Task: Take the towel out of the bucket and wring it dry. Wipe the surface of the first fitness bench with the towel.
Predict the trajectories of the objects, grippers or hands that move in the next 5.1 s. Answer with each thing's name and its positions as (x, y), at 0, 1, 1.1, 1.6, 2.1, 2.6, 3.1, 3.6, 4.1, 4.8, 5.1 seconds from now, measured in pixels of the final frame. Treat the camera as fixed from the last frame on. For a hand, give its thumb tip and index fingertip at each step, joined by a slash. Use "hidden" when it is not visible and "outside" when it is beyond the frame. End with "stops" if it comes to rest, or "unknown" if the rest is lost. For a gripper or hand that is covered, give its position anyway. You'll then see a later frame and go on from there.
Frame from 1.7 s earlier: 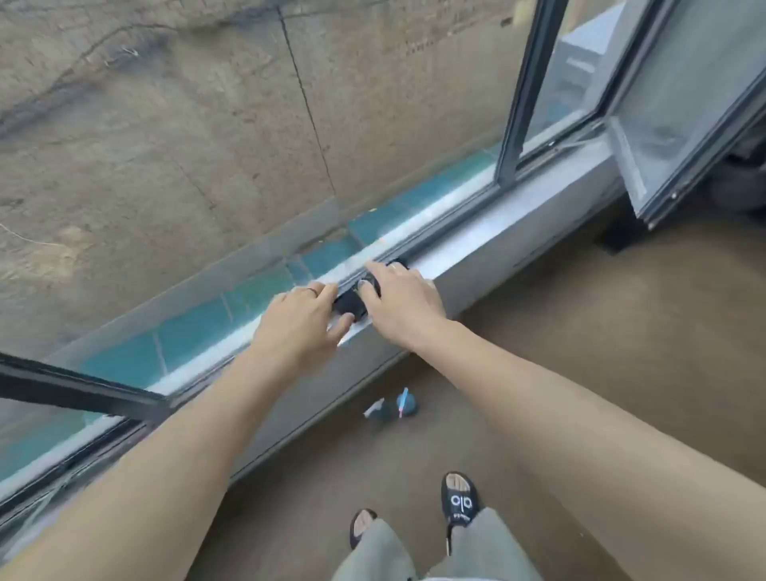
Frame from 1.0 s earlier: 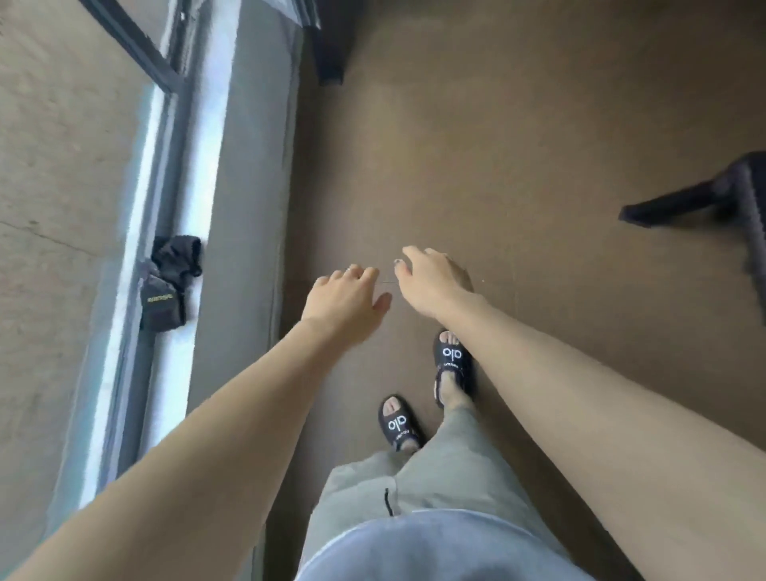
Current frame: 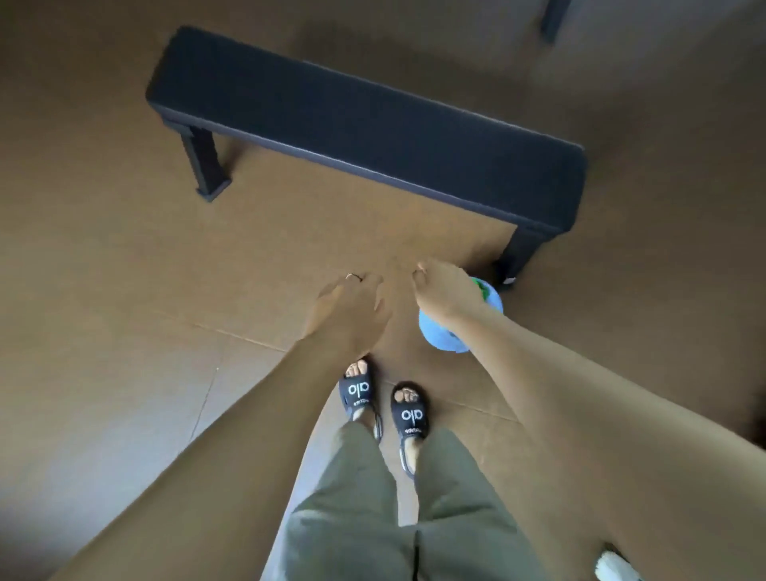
green towel: (480, 290) (468, 312) (465, 305) (463, 299) (502, 249) (539, 178) (532, 164) (530, 142) (525, 171) (533, 159) (540, 142)
left hand: (383, 295)/(377, 282) (461, 283)/(459, 266) (463, 279)/(461, 262) (464, 298)/(460, 287) (488, 232)/(487, 233) (502, 173)/(495, 178) stops
right hand: (427, 275)/(422, 288) (468, 288)/(466, 285) (471, 285)/(469, 280) (458, 295)/(476, 283) (510, 247)/(503, 236) (532, 186)/(539, 173) (524, 177)/(524, 162) (526, 150)/(528, 135) (522, 179)/(524, 161) (519, 165)/(531, 149) (525, 149)/(534, 134)

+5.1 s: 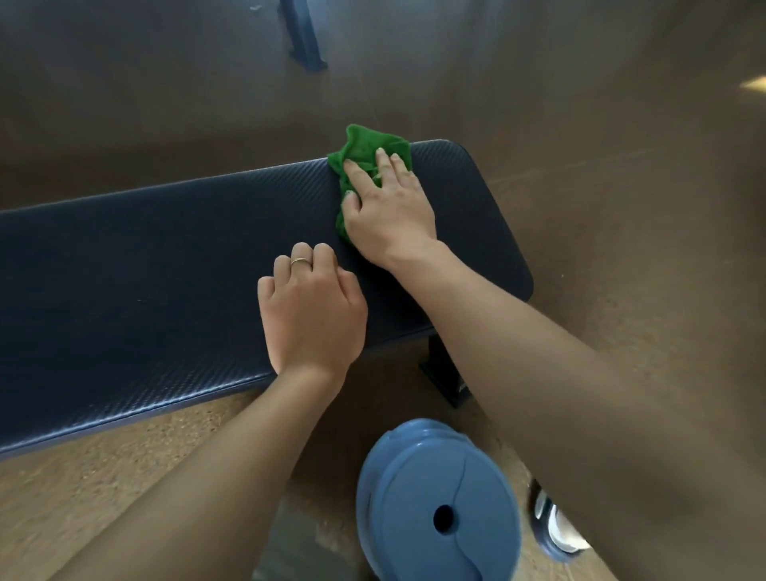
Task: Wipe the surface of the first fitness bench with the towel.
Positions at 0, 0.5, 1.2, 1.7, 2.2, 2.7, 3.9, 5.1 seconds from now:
green towel: (367, 168) (352, 163) (455, 206) (370, 200) (452, 171) (460, 185) (403, 152) (329, 264)
left hand: (331, 270)/(327, 279) (330, 269)/(325, 280) (331, 271)/(327, 280) (330, 271)/(326, 279) (334, 269)/(327, 282) (335, 270)/(330, 283) (259, 268)/(254, 252) (249, 272)/(251, 248)
right hand: (349, 193)/(349, 160) (327, 185)/(331, 155) (434, 233)/(440, 198) (365, 232)/(359, 195) (448, 190)/(458, 161) (463, 174)/(477, 153) (379, 161)/(394, 138) (321, 295)/(324, 256)

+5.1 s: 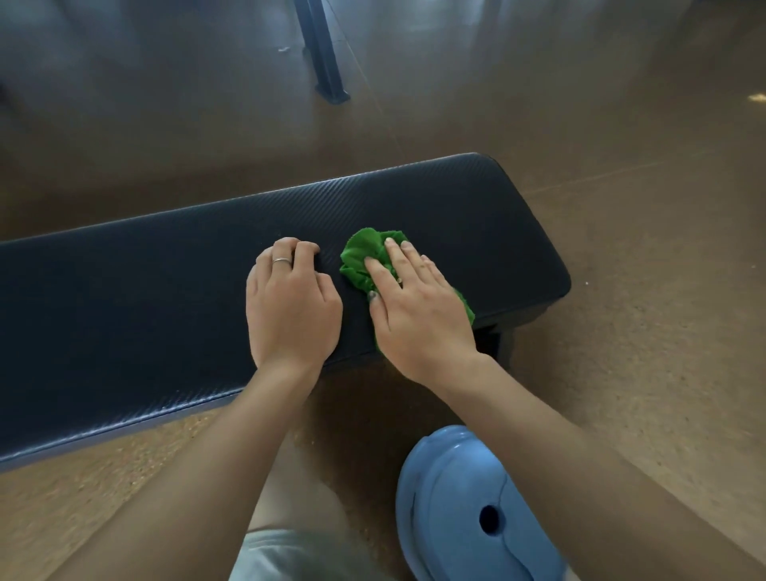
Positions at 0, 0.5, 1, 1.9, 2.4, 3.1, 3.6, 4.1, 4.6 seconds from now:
green towel: (381, 264) (457, 228) (399, 255) (319, 275) (273, 274) (207, 250) (172, 256) (315, 184) (319, 189)
left hand: (310, 272)/(309, 252) (307, 268)/(311, 254) (309, 281)/(308, 273) (118, 360)/(121, 327) (110, 359)/(116, 329) (104, 357)/(116, 328) (112, 360)/(117, 331) stops
right hand: (376, 291)/(374, 258) (443, 249)/(447, 217) (393, 281)/(389, 247) (312, 294)/(332, 262) (269, 291)/(282, 256) (200, 263)/(209, 231) (170, 272)/(174, 241) (305, 194)/(318, 173) (316, 198)/(327, 176)

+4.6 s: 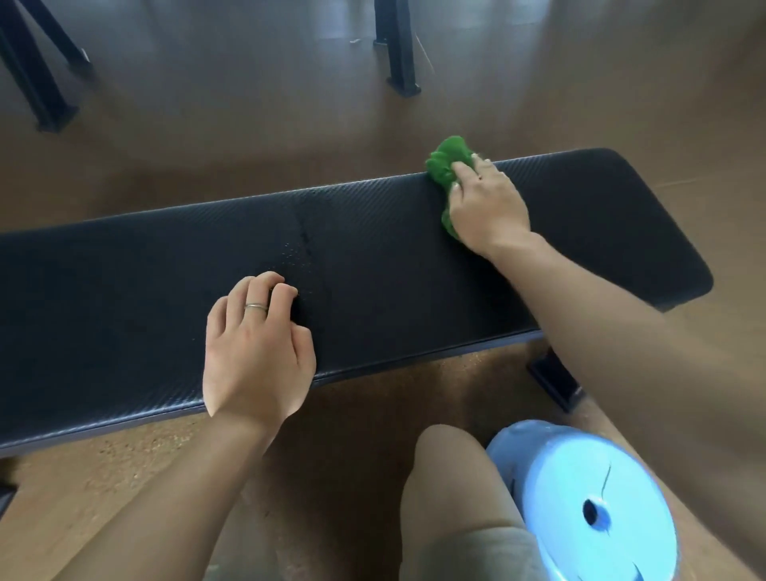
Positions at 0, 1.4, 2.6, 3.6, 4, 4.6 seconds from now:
green towel: (454, 175) (377, 272) (322, 279) (200, 271) (185, 228) (209, 227)
left hand: (286, 323)/(281, 299) (178, 329)/(174, 309) (144, 343)/(147, 319) stops
right hand: (455, 184)/(459, 163) (360, 293)/(374, 255) (305, 303)/(320, 264) (201, 297)/(198, 265) (187, 238)/(180, 216) (193, 254)/(195, 219)

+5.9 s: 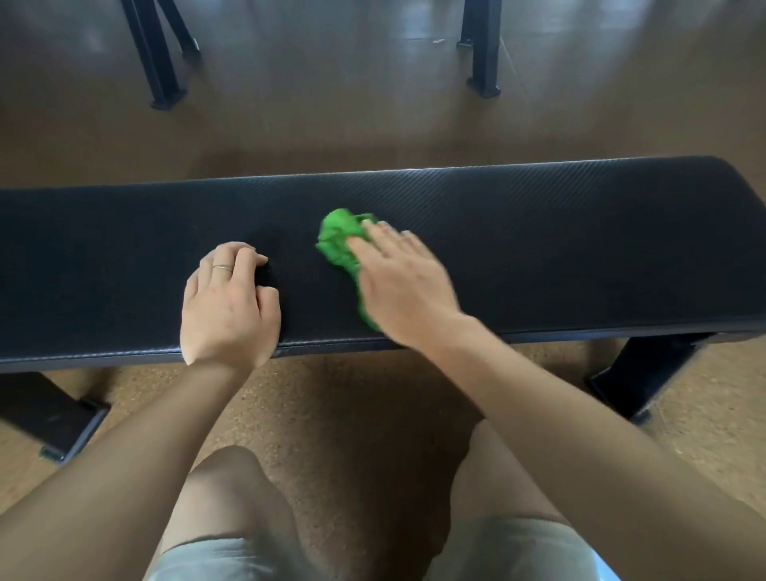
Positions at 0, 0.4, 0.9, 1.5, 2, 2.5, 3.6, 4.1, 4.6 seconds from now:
green towel: (351, 247) (383, 227) (375, 232) (218, 278) (189, 273) (202, 272) (205, 194) (203, 201) (255, 199)
left hand: (257, 286)/(258, 269) (256, 287)/(258, 269) (123, 289)/(128, 272) (129, 301)/(131, 282) (129, 301)/(132, 281) (128, 303)/(131, 281) (130, 299)/(133, 280) stops
right hand: (371, 262)/(360, 233) (375, 249)/(378, 216) (360, 250)/(375, 219) (216, 308)/(238, 274) (177, 301)/(197, 271) (194, 300)/(209, 265) (201, 206)/(209, 180) (192, 218)/(207, 191) (243, 217)/(258, 192)

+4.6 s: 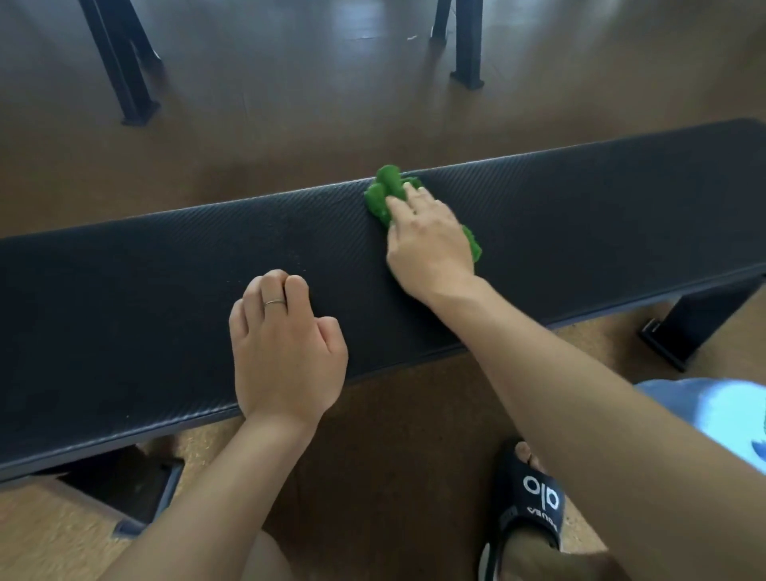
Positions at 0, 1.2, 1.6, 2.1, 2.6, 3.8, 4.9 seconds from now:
green towel: (399, 200) (272, 254) (215, 252) (405, 171) (380, 172) (186, 376) (103, 318)
left hand: (308, 322)/(297, 302) (200, 311)/(189, 282) (194, 313)/(185, 283) (193, 313)/(188, 282) (195, 313)/(189, 282) (43, 358)/(35, 328) (17, 356)/(36, 326)
right hand: (395, 221)/(393, 193) (282, 271)/(268, 242) (226, 272)/(208, 244) (402, 182)/(401, 186) (390, 186)/(387, 180) (207, 414)/(187, 374) (111, 349)/(108, 317)

